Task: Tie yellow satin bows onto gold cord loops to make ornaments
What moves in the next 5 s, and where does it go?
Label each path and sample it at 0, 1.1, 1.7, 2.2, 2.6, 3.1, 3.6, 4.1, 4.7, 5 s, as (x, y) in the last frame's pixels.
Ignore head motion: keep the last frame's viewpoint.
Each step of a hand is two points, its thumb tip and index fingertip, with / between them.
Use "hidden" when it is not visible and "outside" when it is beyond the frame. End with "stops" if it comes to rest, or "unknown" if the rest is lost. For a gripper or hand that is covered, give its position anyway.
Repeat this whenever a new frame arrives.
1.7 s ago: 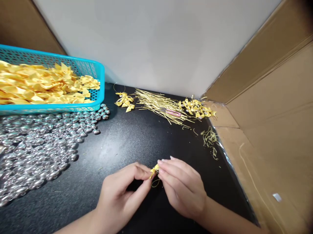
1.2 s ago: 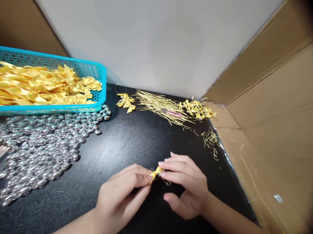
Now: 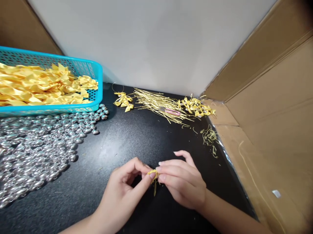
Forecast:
yellow satin bow: (154, 174) (154, 172) (154, 174) (157, 173) (157, 177) (159, 177) (158, 160) (162, 115) (163, 127) (163, 130)
needle with gold thread: (155, 186) (156, 184) (156, 185) (159, 183) (160, 186) (156, 173) (161, 177) (185, 91) (177, 106) (187, 100)
small silver bell: hidden hidden hidden hidden hidden (160, 170) (163, 173) (168, 165) (176, 152) (181, 145)
left hand: (154, 173)/(152, 180) (152, 172)/(150, 179) (150, 179)/(152, 184) (148, 180)/(152, 187) (152, 189)/(160, 188) (149, 181)/(156, 188) (149, 159)/(155, 161) (158, 116)/(159, 112) (160, 127)/(164, 129) (159, 130)/(163, 132)
right hand: (165, 176)/(159, 183) (165, 171)/(162, 180) (165, 177)/(157, 184) (158, 194)/(161, 178) (157, 214)/(159, 170) (159, 180)/(161, 175) (156, 155)/(158, 155) (195, 62)/(190, 75) (182, 68)/(184, 70) (196, 62)/(201, 58)

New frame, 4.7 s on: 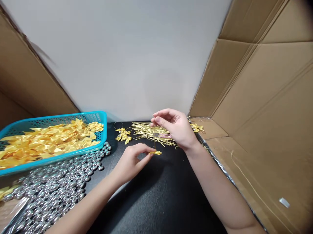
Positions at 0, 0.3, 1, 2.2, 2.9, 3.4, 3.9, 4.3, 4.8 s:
yellow satin bow: (156, 153) (156, 155) (161, 166) (160, 172) (160, 172) (161, 173) (161, 167) (161, 167) (163, 176)
needle with gold thread: (155, 139) (158, 134) (173, 132) (177, 139) (173, 147) (174, 146) (175, 146) (174, 144) (173, 150)
small silver bell: (158, 172) (158, 165) (160, 170) hidden hidden hidden hidden hidden hidden
left hand: (152, 153)/(156, 154) (153, 155)/(157, 157) (159, 166)/(163, 168) (163, 169)/(159, 172) (162, 168)/(161, 168) (164, 170)/(162, 170) (164, 169)/(164, 163) (164, 170)/(163, 164) (166, 178)/(166, 181)
right hand: (152, 118)/(155, 117) (158, 113)/(161, 111) (181, 99)/(183, 95) (198, 100)/(200, 99) (190, 108)/(188, 109) unknown

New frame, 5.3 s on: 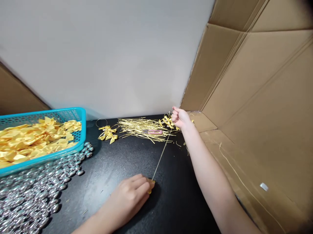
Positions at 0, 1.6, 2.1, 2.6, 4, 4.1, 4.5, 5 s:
yellow satin bow: (151, 186) hidden hidden hidden (134, 228) stops
needle with gold thread: (162, 153) (134, 175) (134, 175) (121, 184) stops
gold cord loop: hidden hidden hidden hidden (129, 153) (129, 154) (133, 155) (127, 145)
right hand: (172, 102)/(169, 104) (142, 122)/(143, 121) (134, 126)/(137, 123) (144, 137)/(145, 132) (132, 156)/(134, 155) (135, 154)/(137, 156) (144, 152)/(142, 156) (126, 146)/(133, 145)

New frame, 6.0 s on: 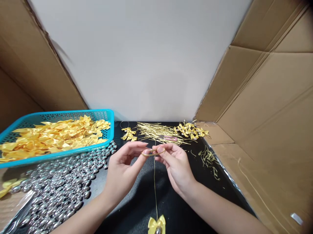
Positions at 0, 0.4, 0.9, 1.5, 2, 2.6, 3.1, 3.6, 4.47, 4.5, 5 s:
yellow satin bow: (157, 225) (157, 225) (157, 225) (157, 225) (157, 225) (157, 225) (157, 225) (161, 215) (164, 193) (164, 193) (164, 189)
small silver bell: (158, 231) (158, 231) (158, 231) (158, 231) (158, 231) (158, 231) (158, 231) (162, 218) (167, 194) stops
gold cord loop: (153, 154) (154, 158) (153, 161) (151, 154) (151, 155) (159, 205) outside (164, 232) (167, 201) stops
left hand: (149, 151)/(148, 147) (153, 158)/(152, 157) (152, 159)/(155, 160) (154, 155)/(154, 156) (155, 157)/(154, 160) (157, 208)/(157, 219) (151, 225)/(156, 219) (157, 217)/(156, 227) (165, 192)/(165, 198) (165, 192)/(165, 198) (166, 193)/(163, 194)
right hand: (157, 147)/(159, 148) (157, 148)/(159, 148) (155, 150)/(158, 151) (155, 150)/(158, 150) (153, 157)/(159, 153) (162, 210)/(166, 199) (169, 229)/(169, 228) (169, 217)/(171, 219) (170, 193)/(173, 193) stops

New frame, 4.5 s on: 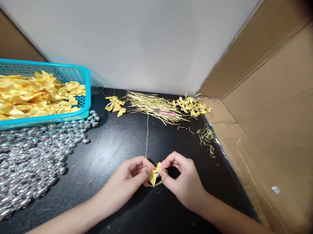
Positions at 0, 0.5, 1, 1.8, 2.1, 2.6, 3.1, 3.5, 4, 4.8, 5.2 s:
yellow satin bow: (155, 174) (155, 170) (153, 167) (154, 163) (152, 170) (133, 140) (132, 139) (137, 141) (154, 160) (127, 133) (147, 164)
needle with gold thread: (147, 138) (147, 138) (147, 138) (147, 138) (147, 138) (168, 157) (181, 146) (196, 145) (166, 162) (161, 154) (163, 168)
small silver bell: (158, 175) (157, 174) hidden hidden hidden (136, 143) (135, 142) (141, 144) (157, 163) (129, 134) (151, 168)
gold cord loop: (158, 179) (157, 180) (156, 172) (156, 165) (156, 172) (149, 161) (142, 150) (137, 142) (152, 161) (123, 135) (147, 164)
left hand: (156, 172)/(156, 176) (158, 171)/(153, 172) (153, 168)/(147, 172) (150, 171)/(151, 183) (152, 170)/(143, 176) (137, 139)/(120, 138) (138, 139)/(129, 139) (143, 141)/(145, 135) (158, 160)/(160, 153) (133, 134)/(129, 123) (152, 160)/(157, 156)
right hand: (162, 171)/(165, 172) (161, 171)/(163, 173) (159, 172)/(153, 168) (159, 164)/(154, 168) (158, 167)/(159, 176) (218, 181)/(212, 188) (273, 154)/(266, 157) (290, 144)/(287, 154) (170, 163)/(176, 178) (178, 153)/(181, 160) (173, 162)/(167, 170)

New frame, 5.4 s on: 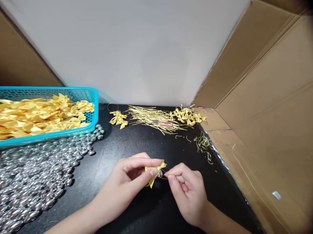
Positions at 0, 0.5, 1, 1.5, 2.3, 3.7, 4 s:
yellow satin bow: (156, 171) (156, 169) (157, 170) (158, 170) (158, 173) (159, 178) (156, 170)
small silver bell: (160, 174) (160, 172) (161, 174) (161, 174) (161, 176) (162, 181) (159, 170)
gold cord loop: (155, 176) (155, 174) (151, 181) (149, 177) (151, 178) (152, 183) (157, 176)
left hand: (158, 170)/(165, 166) (158, 170)/(166, 163) (161, 173)/(160, 168) (161, 169)/(156, 172) (162, 171)/(161, 172) (163, 176)/(162, 173) (159, 170)/(163, 169)
right hand: (169, 176)/(167, 185) (170, 175)/(170, 186) (170, 174)/(170, 185) (171, 172)/(168, 180) (169, 173)/(165, 182) (166, 175)/(163, 185) (170, 174)/(165, 172)

